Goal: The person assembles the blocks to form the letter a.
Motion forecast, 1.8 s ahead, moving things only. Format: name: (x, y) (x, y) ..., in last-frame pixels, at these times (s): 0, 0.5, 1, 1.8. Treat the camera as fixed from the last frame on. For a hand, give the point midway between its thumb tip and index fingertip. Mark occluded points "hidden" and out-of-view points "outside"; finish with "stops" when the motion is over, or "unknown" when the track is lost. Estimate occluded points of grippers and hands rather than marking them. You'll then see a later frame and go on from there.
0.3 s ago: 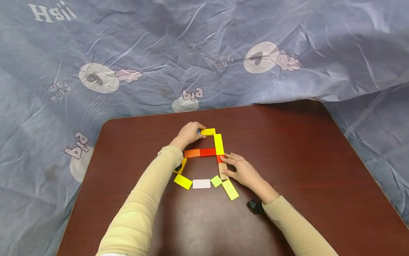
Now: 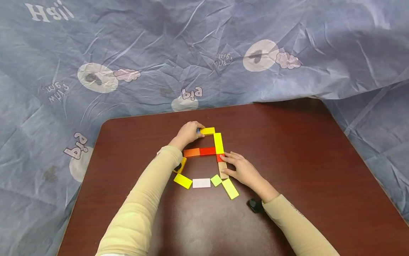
left hand: (209, 132) (205, 130) (197, 133) unknown

